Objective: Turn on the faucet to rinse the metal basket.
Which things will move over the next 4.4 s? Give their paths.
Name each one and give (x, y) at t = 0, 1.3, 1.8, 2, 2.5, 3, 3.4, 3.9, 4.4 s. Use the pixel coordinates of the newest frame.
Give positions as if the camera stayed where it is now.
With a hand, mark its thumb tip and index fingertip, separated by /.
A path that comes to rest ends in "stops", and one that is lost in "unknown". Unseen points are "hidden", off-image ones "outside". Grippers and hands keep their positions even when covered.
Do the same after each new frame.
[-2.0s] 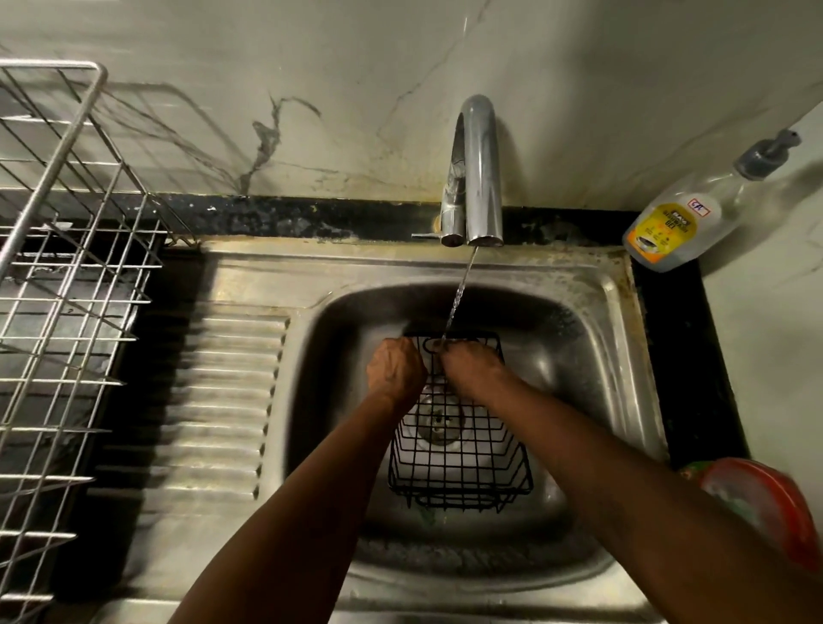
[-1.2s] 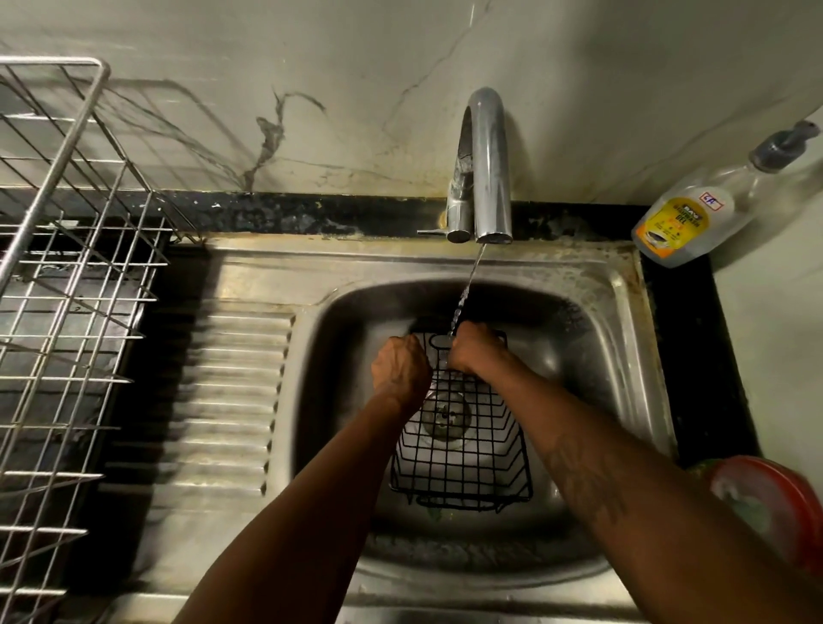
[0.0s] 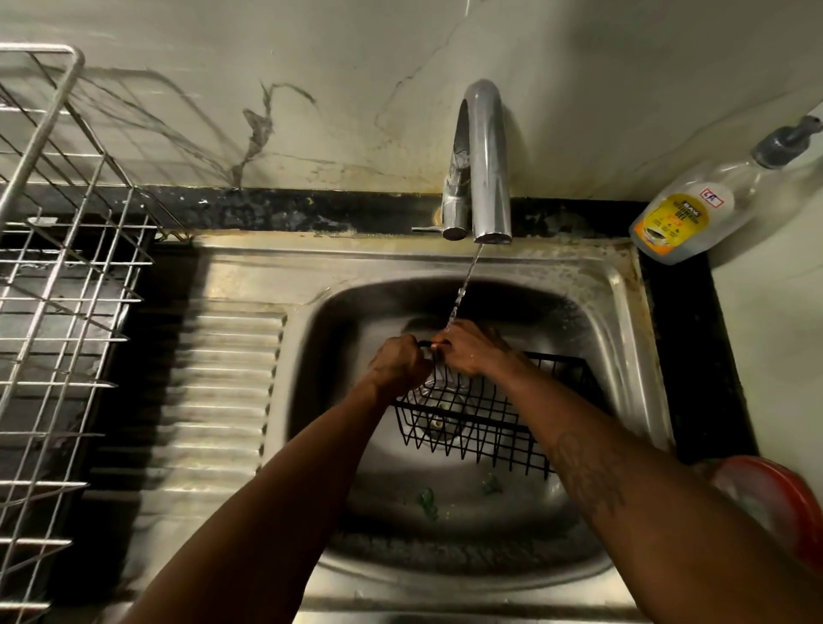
black wire basket: (495, 409) (448, 390) (464, 398) (467, 404) (470, 403) (460, 392) (460, 390) stops
left hand: (423, 357)/(418, 369) (369, 359)/(371, 361) (390, 359)/(393, 364) (398, 362)/(400, 370) (400, 362)/(404, 368) (380, 356)/(383, 359) (386, 354)/(383, 361) (376, 357)/(379, 363) (376, 359)/(379, 364)
right hand: (437, 349)/(439, 358) (480, 345)/(471, 344) (401, 346)/(400, 344) (401, 349)/(406, 361) (425, 354)/(417, 355) (469, 347)/(454, 342) (405, 349)/(393, 346) (469, 344)/(464, 342) (447, 344)/(441, 343)

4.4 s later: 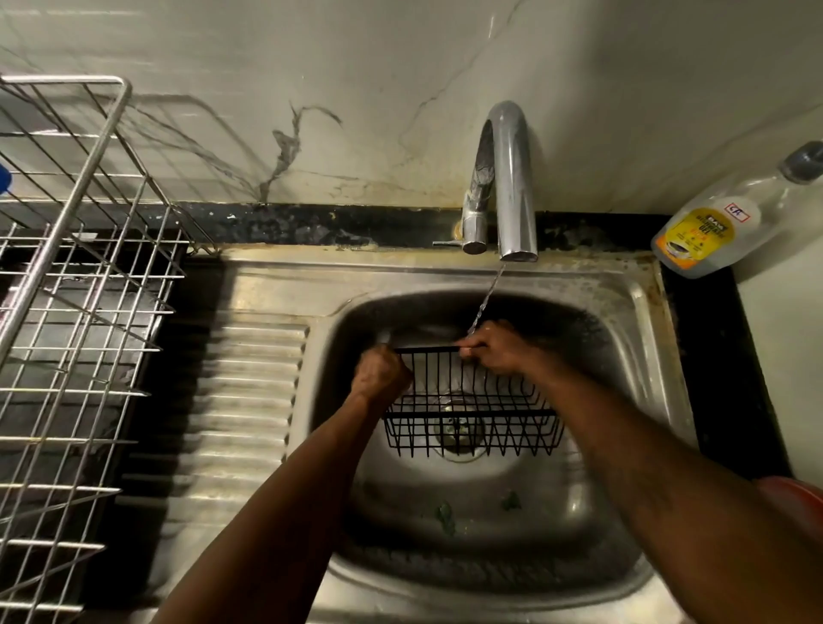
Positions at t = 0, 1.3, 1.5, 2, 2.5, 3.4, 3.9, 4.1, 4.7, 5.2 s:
black wire basket: (473, 400) (477, 407) (477, 405) (479, 407) (481, 406) (482, 405) (489, 396) (485, 400) (481, 399) (461, 393)
left hand: (394, 370)/(397, 376) (404, 370)/(400, 373) (402, 368)/(402, 374) (403, 372)/(404, 377) (399, 371)/(402, 376) (419, 369)/(404, 373) (414, 372)/(417, 378) (408, 373)/(408, 376) (403, 369)/(398, 370) (383, 375)/(388, 376)
right hand: (465, 356)/(459, 355) (421, 358)/(420, 366) (420, 356)/(420, 360) (457, 360)/(456, 357) (509, 359)/(503, 356) (417, 372)/(413, 385) (453, 378)/(465, 361) (418, 373)/(418, 373) (422, 369)/(426, 362) (478, 324)/(481, 321)

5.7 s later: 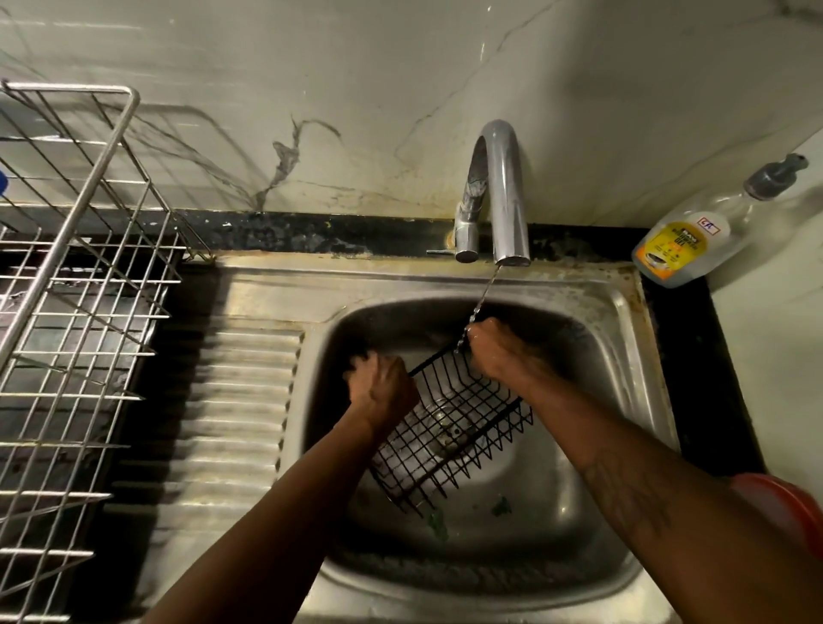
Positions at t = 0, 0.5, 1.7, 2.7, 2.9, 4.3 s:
black wire basket: (449, 425) (464, 445) (479, 438) (472, 431) (472, 428) (467, 426)
left hand: (410, 375)/(399, 370) (431, 370)/(427, 379) (422, 370)/(418, 373) (425, 349)/(418, 356) stops
right hand: (470, 341)/(466, 352) (438, 362)/(432, 368) (460, 360)/(457, 358) (434, 370)/(429, 369) (462, 366)/(460, 355) (462, 348)/(470, 347)

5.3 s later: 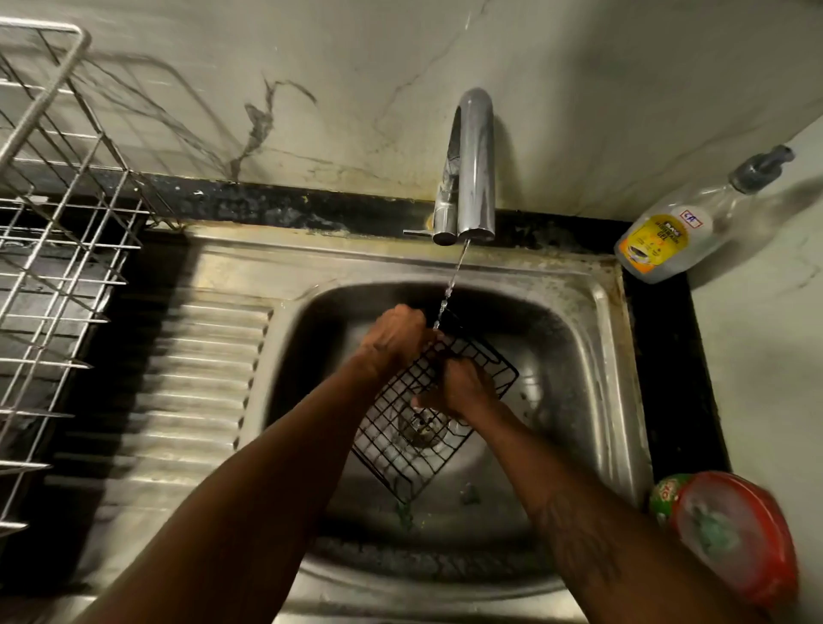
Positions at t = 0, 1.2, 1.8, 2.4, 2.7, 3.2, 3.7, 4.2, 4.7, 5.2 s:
black wire basket: (431, 412) (442, 373) (444, 369) (433, 370) (431, 372) (434, 370) (435, 371) (434, 372) (432, 369) (423, 372)
left hand: (437, 333)/(418, 334) (380, 310)/(373, 336) (371, 312)/(367, 324) (363, 312)/(358, 334) (363, 312)/(357, 330) (363, 312)/(359, 331) (362, 313)/(358, 327) (362, 313)/(356, 332) (357, 316)/(353, 335) (356, 324)/(350, 330)
right hand: (412, 397)/(430, 361) (417, 340)/(409, 332) (425, 334)/(415, 330) (410, 341)/(404, 338) (446, 331)/(434, 331) (415, 377)/(407, 378) (381, 351)/(372, 351) (438, 334)/(424, 338) (395, 382)/(392, 390) (407, 381)/(438, 375)

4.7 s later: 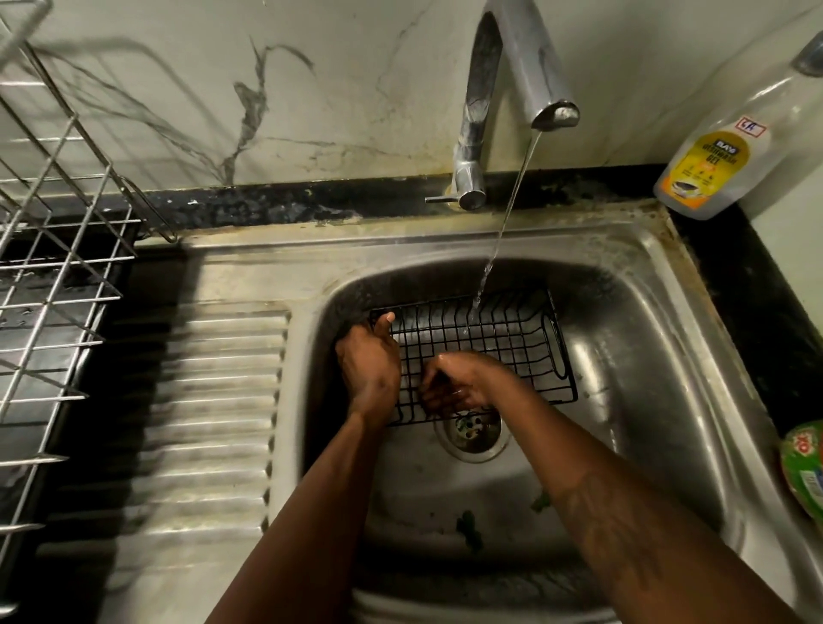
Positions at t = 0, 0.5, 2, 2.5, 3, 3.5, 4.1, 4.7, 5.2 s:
black wire basket: (476, 356) (464, 363) (499, 338) (485, 337) (486, 340) (491, 338) (490, 340) (476, 339) (483, 332)
left hand: (383, 309)/(380, 334) (382, 321)/(375, 330) (392, 270)/(410, 300) unknown
right hand: (434, 380)/(432, 390) (449, 376)/(479, 368) (439, 285)/(457, 313) (446, 272)/(465, 309) (487, 274)/(503, 318) (408, 271)/(428, 303) (441, 265)/(468, 306) (482, 266)/(505, 297) (487, 275)/(544, 287)

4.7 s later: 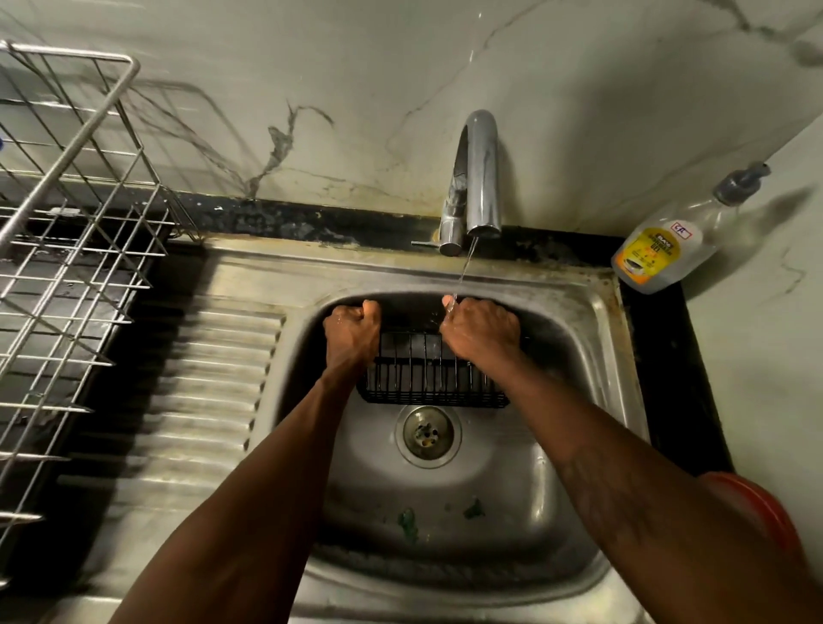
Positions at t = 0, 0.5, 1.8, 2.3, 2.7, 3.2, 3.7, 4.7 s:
black wire basket: (437, 364) (441, 360) (454, 348) (457, 351) (451, 345) (449, 353) (446, 344) (443, 347)
left hand: (367, 301)/(370, 333) (379, 301)/(378, 338) (416, 268)/(418, 297) (418, 272)/(423, 294) (404, 266)/(421, 292) (406, 266)/(416, 294) (411, 270)/(413, 311) (395, 269)/(409, 300)
right hand: (453, 303)/(467, 333) (449, 315)/(495, 332) (456, 262)/(472, 294) (446, 258)/(462, 296) (440, 313)/(448, 302) (410, 308)/(405, 323) (402, 356)/(430, 327) (407, 263)/(425, 286)

